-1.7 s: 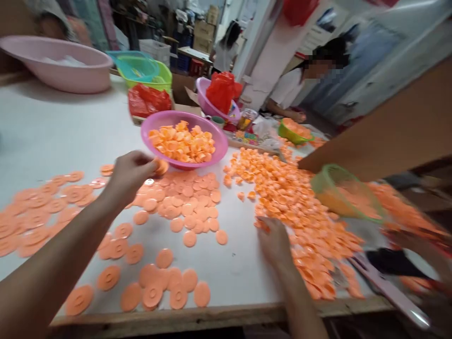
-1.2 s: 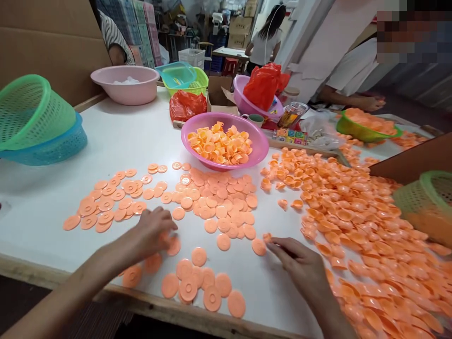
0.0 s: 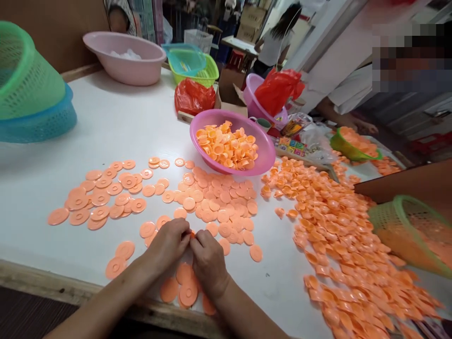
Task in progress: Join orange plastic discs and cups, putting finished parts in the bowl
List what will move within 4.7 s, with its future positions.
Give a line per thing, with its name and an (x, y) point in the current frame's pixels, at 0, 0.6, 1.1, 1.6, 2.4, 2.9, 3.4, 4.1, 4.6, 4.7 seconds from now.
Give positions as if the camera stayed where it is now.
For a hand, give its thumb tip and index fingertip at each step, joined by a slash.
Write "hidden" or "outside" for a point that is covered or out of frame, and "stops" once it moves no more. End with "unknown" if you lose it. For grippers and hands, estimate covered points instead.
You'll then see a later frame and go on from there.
orange plastic cup: (280, 213) (280, 213) (280, 213) (266, 206) (201, 232) (197, 233) (198, 235) (197, 235) (208, 249) (209, 250)
orange plastic disc: hidden hidden (173, 235) (182, 236) (195, 238) (194, 238) (195, 239) (204, 249) (212, 257) (213, 258)
left hand: (187, 235)/(187, 242) (172, 234)/(175, 233) (166, 237)/(171, 232) unknown
right hand: (195, 242)/(189, 250) (240, 175)/(235, 169) (222, 190)/(218, 190) (265, 211)/(260, 207) (205, 235)/(203, 239) (199, 240)/(196, 245) (201, 239)/(194, 242) (199, 240)/(196, 246) (226, 266)/(222, 255) (227, 266)/(224, 254)

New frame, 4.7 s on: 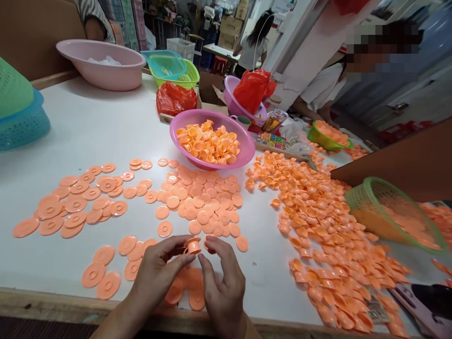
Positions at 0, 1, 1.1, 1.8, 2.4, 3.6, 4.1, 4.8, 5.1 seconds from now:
orange plastic cup: hidden hidden (276, 186) (174, 230) (174, 224) (181, 252) (218, 162) hidden hidden
orange plastic disc: (165, 229) (172, 228) (173, 228) (171, 233) (171, 225) (178, 257) (214, 166) hidden hidden
right hand: (207, 255)/(202, 243) (252, 163)/(252, 153) (275, 186)/(273, 183) (180, 229)/(178, 231) (180, 228)/(179, 231) (187, 254)/(182, 244) (221, 165)/(220, 156) (250, 208)/(252, 204) (252, 209)/(250, 204)

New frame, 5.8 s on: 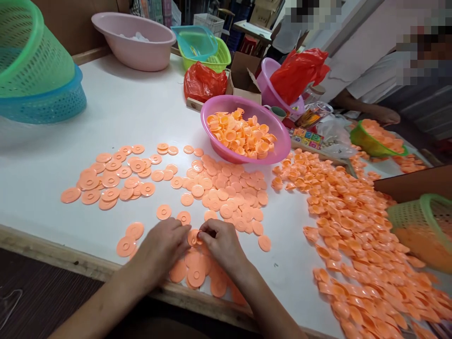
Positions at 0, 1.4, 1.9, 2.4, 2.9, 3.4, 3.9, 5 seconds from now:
orange plastic cup: hidden hidden (315, 232) (312, 230) (205, 218) (187, 220) (190, 218) hidden
orange plastic disc: (184, 218) (184, 218) (184, 218) (193, 226) (189, 224) (187, 224) (190, 222) hidden
orange plastic disc: (164, 212) (164, 212) (164, 212) (164, 212) (164, 212) (164, 212) (164, 212) (171, 221)
left hand: (186, 233)/(187, 235) (192, 231)/(189, 243) (175, 223)/(179, 217) (190, 234)/(194, 234) (188, 227)/(191, 222) (183, 226)/(190, 228) (186, 218)/(195, 220) (167, 226)/(172, 217)
right hand: (203, 235)/(200, 238) (198, 235)/(199, 244) (305, 167)/(298, 167) (312, 231)/(316, 225) (205, 222)/(199, 223) (192, 226)/(184, 224) (195, 226)/(188, 221) (199, 234)/(202, 235)

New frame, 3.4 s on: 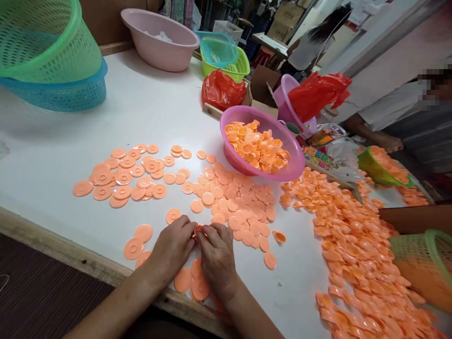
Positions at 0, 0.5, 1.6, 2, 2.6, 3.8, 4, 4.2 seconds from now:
orange plastic cup: hidden hidden (213, 243) (181, 230) (178, 221) hidden hidden hidden
orange plastic disc: (173, 217) (173, 217) (179, 226) (178, 228) (178, 223) hidden hidden hidden
left hand: (191, 234)/(198, 236) (196, 227)/(204, 230) (175, 232)/(181, 223) (178, 232)/(179, 231) (173, 223)/(174, 229) unknown
right hand: (201, 236)/(193, 232) (205, 236)/(198, 230) (209, 246)/(211, 246) (187, 229)/(187, 232) (182, 228)/(181, 228) (338, 267)/(333, 266) (305, 249)/(302, 243) (283, 241)/(281, 235)

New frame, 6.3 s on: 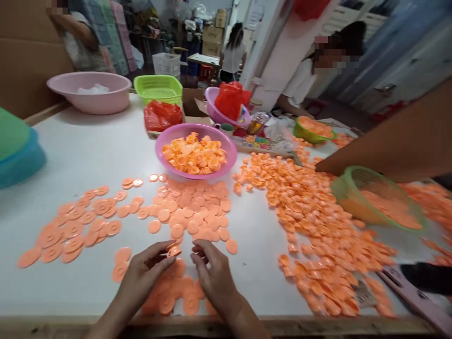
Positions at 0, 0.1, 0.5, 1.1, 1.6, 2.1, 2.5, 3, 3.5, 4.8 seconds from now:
orange plastic cup: hidden hidden (280, 266) (241, 238) (157, 252) (155, 247) (160, 234) hidden hidden hidden
orange plastic disc: hidden hidden hidden (149, 265) (155, 255) (153, 249) (159, 237) hidden hidden hidden
orange plastic cup: hidden hidden hidden hidden (266, 240) (266, 240) (266, 240) (266, 240) (241, 233) (164, 230)
orange plastic disc: hidden hidden hidden hidden hidden hidden hidden hidden (154, 247) (161, 234)
right hand: (200, 253)/(195, 246) (268, 253)/(262, 250) (293, 276)/(286, 268) (239, 234)/(240, 236) (161, 249)/(162, 253) (160, 249)/(161, 254) (167, 224)/(168, 228) (266, 213)/(267, 216) (237, 230)/(239, 232) (164, 221)/(166, 227)

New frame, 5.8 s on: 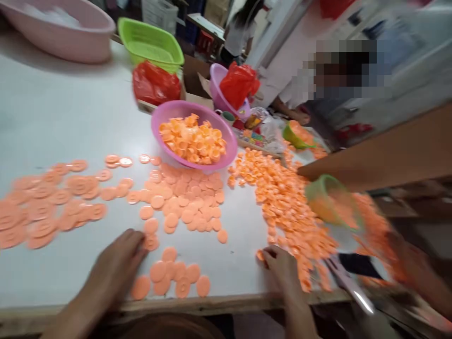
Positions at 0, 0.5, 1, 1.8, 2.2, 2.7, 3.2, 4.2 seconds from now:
orange plastic cup: (260, 255) (152, 242) (154, 237) hidden hidden hidden hidden hidden
bunch of orange discs: (49, 202) (49, 202) (49, 202) (44, 211) (75, 235) (74, 243) (64, 250) (61, 247)
left hand: (138, 247)/(139, 249) (143, 246)/(148, 245) (141, 243)/(144, 244) (69, 178)/(74, 165) (118, 223)/(94, 192) (119, 246)/(111, 211) (96, 257)/(88, 224) (80, 261)/(93, 249)
right hand: (258, 249)/(259, 255) (157, 242)/(155, 245) (155, 240)/(155, 246) (191, 142)/(199, 144) (127, 196)/(112, 189) (139, 202)/(128, 204) (125, 206)/(103, 205) (124, 236)/(114, 236)

